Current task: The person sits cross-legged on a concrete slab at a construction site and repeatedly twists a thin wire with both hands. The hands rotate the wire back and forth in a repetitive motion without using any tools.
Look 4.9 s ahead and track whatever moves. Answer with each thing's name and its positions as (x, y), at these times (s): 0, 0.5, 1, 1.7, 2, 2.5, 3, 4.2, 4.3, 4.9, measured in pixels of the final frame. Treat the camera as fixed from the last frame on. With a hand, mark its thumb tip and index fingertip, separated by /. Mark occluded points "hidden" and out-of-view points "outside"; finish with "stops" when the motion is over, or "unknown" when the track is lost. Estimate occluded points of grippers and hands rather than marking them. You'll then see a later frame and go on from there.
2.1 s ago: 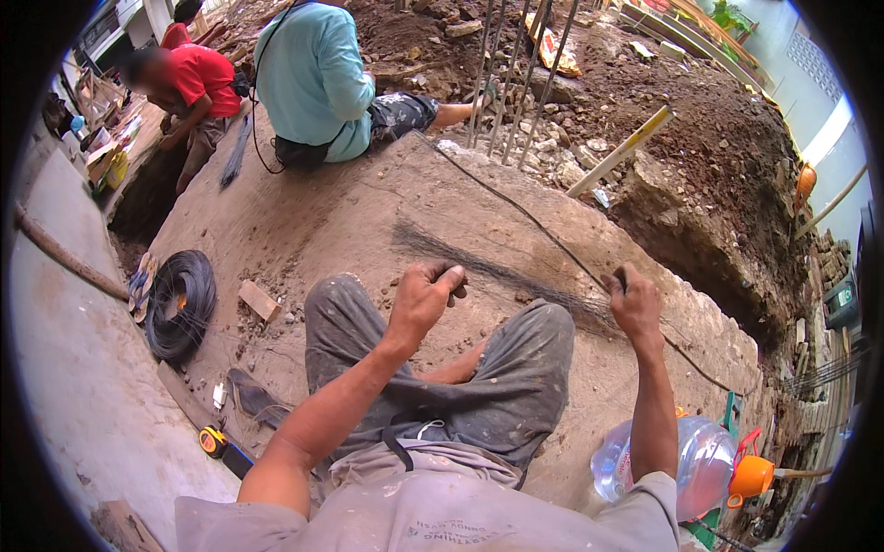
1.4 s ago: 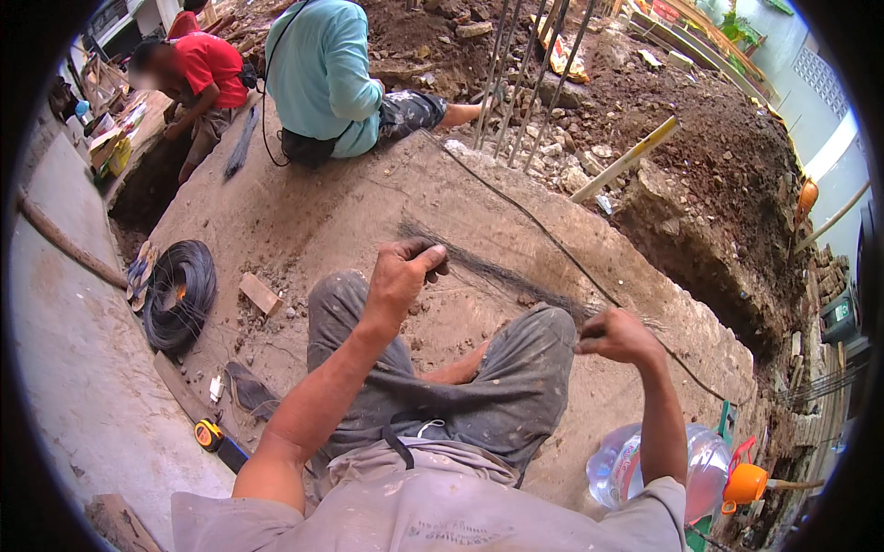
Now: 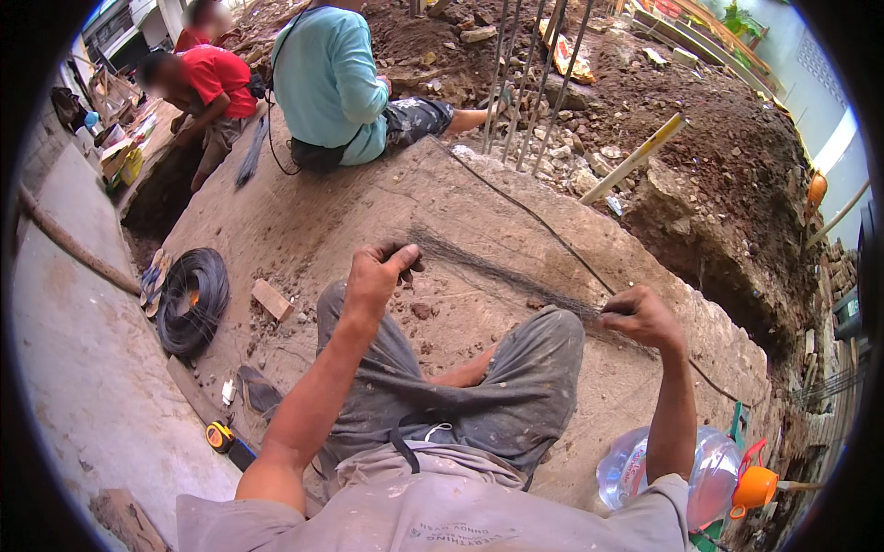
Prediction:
thin dark tie wire strand: (500, 294) (481, 296) (469, 288) (480, 285) (484, 299) (481, 289) (474, 289) (476, 294) stops
left hand: (416, 250)/(421, 257) (448, 287)/(449, 285) (436, 285)/(440, 289) (440, 282)/(443, 287) (444, 281)/(448, 286) (427, 278)/(435, 285) (425, 277)/(419, 273) (438, 289)/(443, 284) (437, 287)/(442, 284) (434, 290)/(430, 276)
right hand: (602, 325)/(602, 320) (516, 314)/(510, 316) (500, 294)/(495, 294) (513, 282)/(512, 280) (520, 329)/(516, 330) (533, 283)/(530, 279) (528, 296)/(526, 291) (512, 304)/(510, 309) (512, 304)/(510, 308) (511, 313)/(506, 323)

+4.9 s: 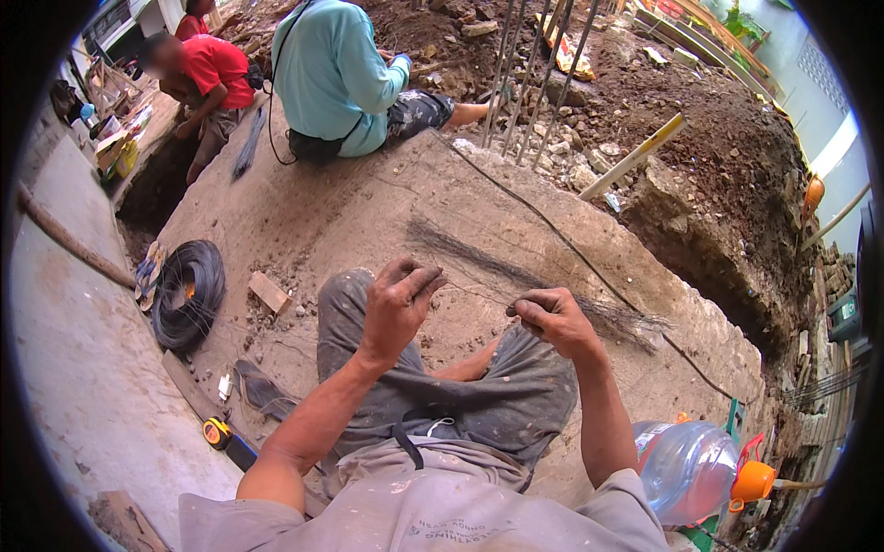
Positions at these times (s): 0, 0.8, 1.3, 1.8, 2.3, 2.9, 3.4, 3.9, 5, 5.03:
thin dark tie wire strand: (478, 293) (469, 321) (447, 315) (407, 280) (502, 318) (485, 273) (478, 289) (477, 286) (454, 299) (456, 297)
left hand: (439, 284)/(435, 269) (437, 295)/(437, 287) (415, 286)/(413, 277) (370, 286)/(366, 281) (461, 292)/(462, 286) (434, 277)/(434, 277) (433, 284)/(413, 262) (428, 283)/(420, 263) (412, 287)/(412, 281) (412, 288)/(412, 281)
right hand: (516, 307)/(510, 317) (505, 346)/(501, 337) (474, 348)/(480, 349) (446, 288)/(458, 296) (543, 366)/(547, 361) (542, 283)/(542, 277) (523, 298)/(526, 297) (524, 297)/(526, 297) (484, 333)/(507, 337) (486, 323)/(510, 330)

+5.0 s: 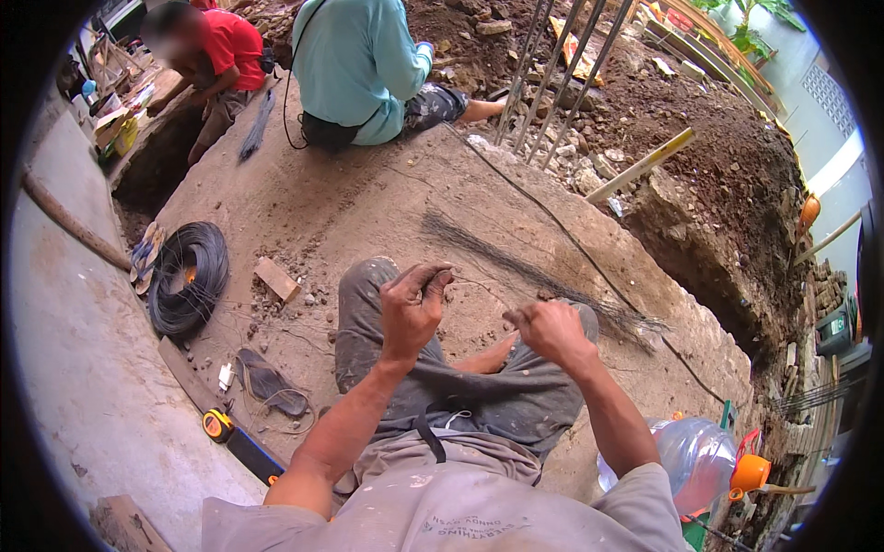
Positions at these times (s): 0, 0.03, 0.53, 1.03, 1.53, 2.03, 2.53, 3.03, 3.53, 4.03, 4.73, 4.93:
thin dark tie wire strand: (483, 287) (484, 285) (496, 275) (499, 270) (497, 277) (498, 246) (518, 229) (509, 263) (436, 294) (411, 304) (413, 306) (393, 319)
left hand: (446, 273)/(446, 267) (446, 274)/(446, 267) (440, 258)/(441, 256) (441, 271)/(443, 272) (423, 246)/(423, 245) (412, 273)/(412, 275) (444, 278)/(438, 247) (435, 242)/(445, 236) (339, 209)/(348, 206) (319, 193)/(327, 192) (207, 159)/(216, 155) (208, 144)/(214, 138)
right hand: (509, 322)/(528, 326) (510, 312)/(530, 320) (551, 288)/(553, 290) (541, 276)/(554, 282) (569, 325)/(562, 320) (587, 235)/(588, 234) (572, 251)/(575, 247) (556, 271)/(559, 267) (505, 345)/(497, 342) (482, 373)/(472, 367) (539, 397)/(535, 401) (524, 417)/(521, 420)

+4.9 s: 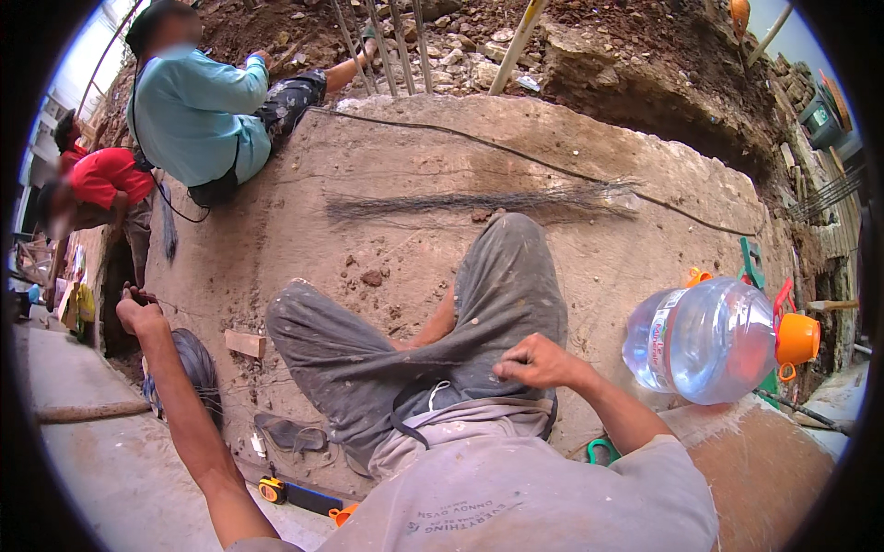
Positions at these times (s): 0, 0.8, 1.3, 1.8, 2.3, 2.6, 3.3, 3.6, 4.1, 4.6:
thin dark tie wire strand: (325, 341) (337, 299) (367, 226) (453, 304) (427, 324) (464, 305) (445, 280) (428, 345) (433, 339) (396, 280)
left hand: (124, 288)/(125, 281) (127, 282)/(127, 276) (156, 256)/(159, 253) (267, 276)/(270, 280) (255, 285)/(261, 290) (292, 294)/(288, 289) (440, 277)/(449, 262) (421, 306)/(426, 307) (393, 279)/(407, 284) (275, 243)/(289, 231)
right hand: (498, 373)/(502, 374) (548, 312)/(553, 315) (560, 201)/(586, 206) (614, 308)/(614, 311) (573, 334)/(578, 325) (629, 295)/(633, 294) (467, 299)/(463, 288) (450, 371)/(440, 355) (450, 374)/(448, 360) (527, 314)/(530, 305)

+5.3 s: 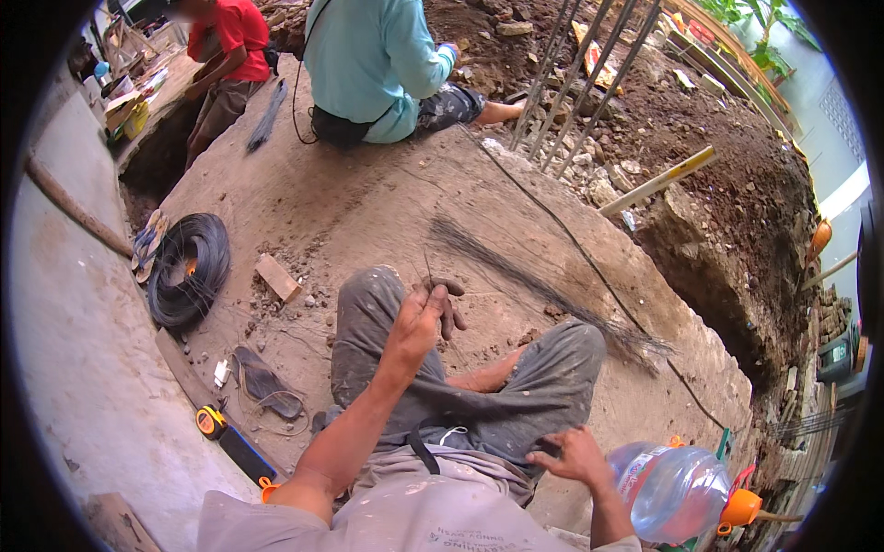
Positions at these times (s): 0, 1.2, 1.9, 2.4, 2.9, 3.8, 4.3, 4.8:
thin dark tie wire strand: (477, 362) (498, 347) (478, 328) (500, 354) (480, 406) (468, 352) (461, 329) (479, 337)
left hand: (444, 284)/(460, 296) (481, 346)/(479, 330) (470, 322)/(468, 303) (484, 337)/(481, 322) (458, 392)/(455, 355) (447, 318)/(440, 289) (401, 231)/(397, 215) (435, 286)/(443, 282)
right hand: (536, 455)/(545, 444) (493, 330)/(489, 326) (485, 338)/(473, 337) (510, 362)/(493, 369) (494, 419)/(475, 421) (478, 374)/(462, 372) (494, 379)/(486, 370) (490, 364)/(481, 360)

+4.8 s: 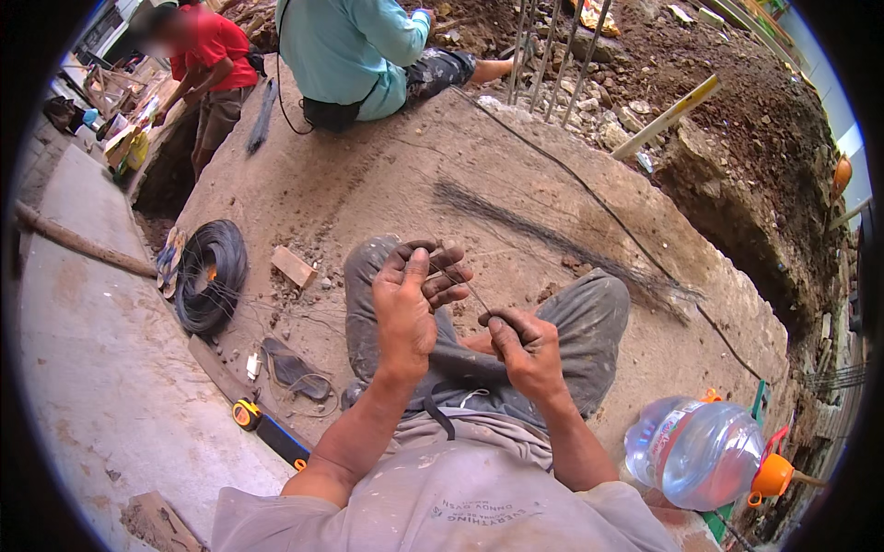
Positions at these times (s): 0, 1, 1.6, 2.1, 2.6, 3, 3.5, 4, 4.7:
thin dark tie wire strand: (477, 297) (469, 283) (495, 292) (507, 308) (502, 290) (499, 300) (492, 303) (495, 294) (488, 299)
left hand: (424, 250)/(433, 245) (429, 242)/(416, 219) (447, 242)/(450, 220) (495, 303)/(501, 291) (487, 302)/(451, 239) (476, 292)/(470, 253) (467, 287)/(465, 276) (470, 285)/(452, 252) (472, 293)/(468, 282)
right hand: (493, 324)/(484, 321) (496, 328)/(482, 329) (530, 349)/(520, 346) (508, 331)/(502, 310) (517, 312)/(508, 321) (516, 316)/(507, 325) (506, 314)/(506, 307) (508, 306)/(502, 307) (506, 311)/(498, 307)

